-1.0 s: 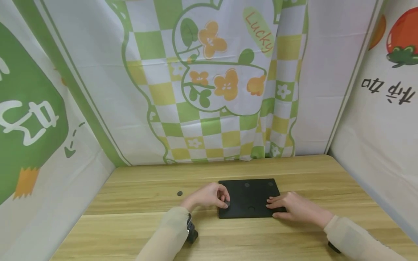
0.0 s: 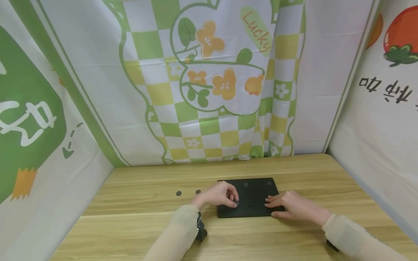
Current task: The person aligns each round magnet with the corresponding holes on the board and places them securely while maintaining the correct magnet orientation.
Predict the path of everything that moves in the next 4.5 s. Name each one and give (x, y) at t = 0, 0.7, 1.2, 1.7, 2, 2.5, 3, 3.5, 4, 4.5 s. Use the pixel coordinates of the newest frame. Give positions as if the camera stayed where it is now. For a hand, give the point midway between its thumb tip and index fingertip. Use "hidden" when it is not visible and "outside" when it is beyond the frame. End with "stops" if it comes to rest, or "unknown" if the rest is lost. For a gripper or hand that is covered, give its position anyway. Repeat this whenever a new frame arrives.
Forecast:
small round dark magnet: (236, 203) (242, 205) (245, 205) (249, 205) (250, 206) stops
left hand: (230, 202) (235, 203) (239, 204) (242, 204) stops

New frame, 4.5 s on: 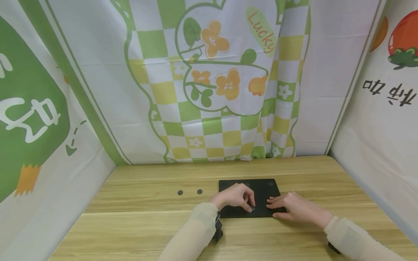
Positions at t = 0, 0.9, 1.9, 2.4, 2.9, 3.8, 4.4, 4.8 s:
left hand: (246, 207) (246, 207) (237, 202) (226, 195) (217, 193) (204, 189) (198, 187) (197, 187)

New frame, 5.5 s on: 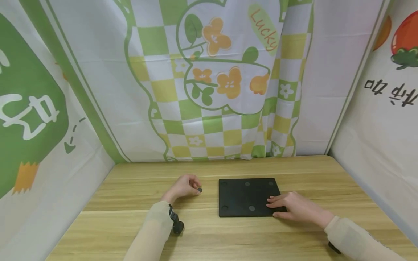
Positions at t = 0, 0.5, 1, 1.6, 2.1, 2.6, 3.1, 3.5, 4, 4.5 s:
small round dark magnet: (200, 190) (200, 189) (200, 190) (200, 190) (201, 190) (205, 190) (206, 191) (208, 192) (213, 194) (216, 196)
left hand: (195, 189) (195, 189) (195, 189) (195, 189) (195, 189) (199, 189) (201, 190) (203, 191) (206, 193) (210, 194)

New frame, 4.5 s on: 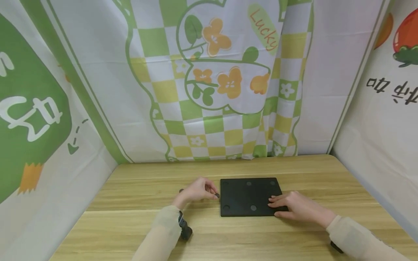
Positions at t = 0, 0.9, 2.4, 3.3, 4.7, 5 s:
small round dark magnet: (217, 196) (223, 201) (227, 206) stops
left hand: (211, 194) (217, 200) (221, 205) stops

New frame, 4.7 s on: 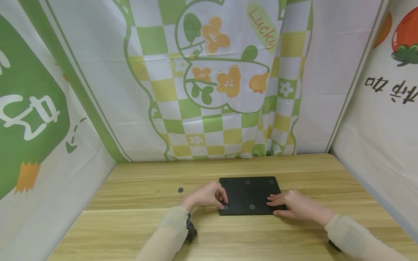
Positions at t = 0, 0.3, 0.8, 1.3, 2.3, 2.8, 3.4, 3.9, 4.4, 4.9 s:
left hand: (219, 204) (217, 204) (211, 194) (203, 187) (188, 182) (183, 184) (181, 188) (179, 189) stops

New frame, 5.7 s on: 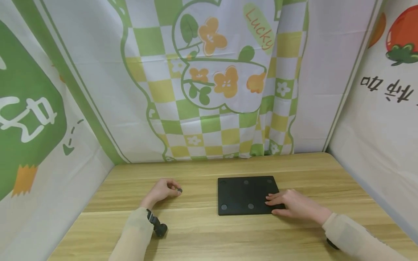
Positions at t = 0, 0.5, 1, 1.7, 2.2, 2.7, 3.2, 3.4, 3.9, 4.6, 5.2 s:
small round dark magnet: (180, 190) (180, 190) (180, 190) (188, 186) (194, 184) (198, 182) (202, 182) (203, 182) (206, 180) (214, 180) (218, 180)
left hand: (176, 189) (176, 189) (176, 189) (183, 185) (189, 184) (193, 182) (197, 182) (198, 181) (202, 180) (209, 180) (213, 179)

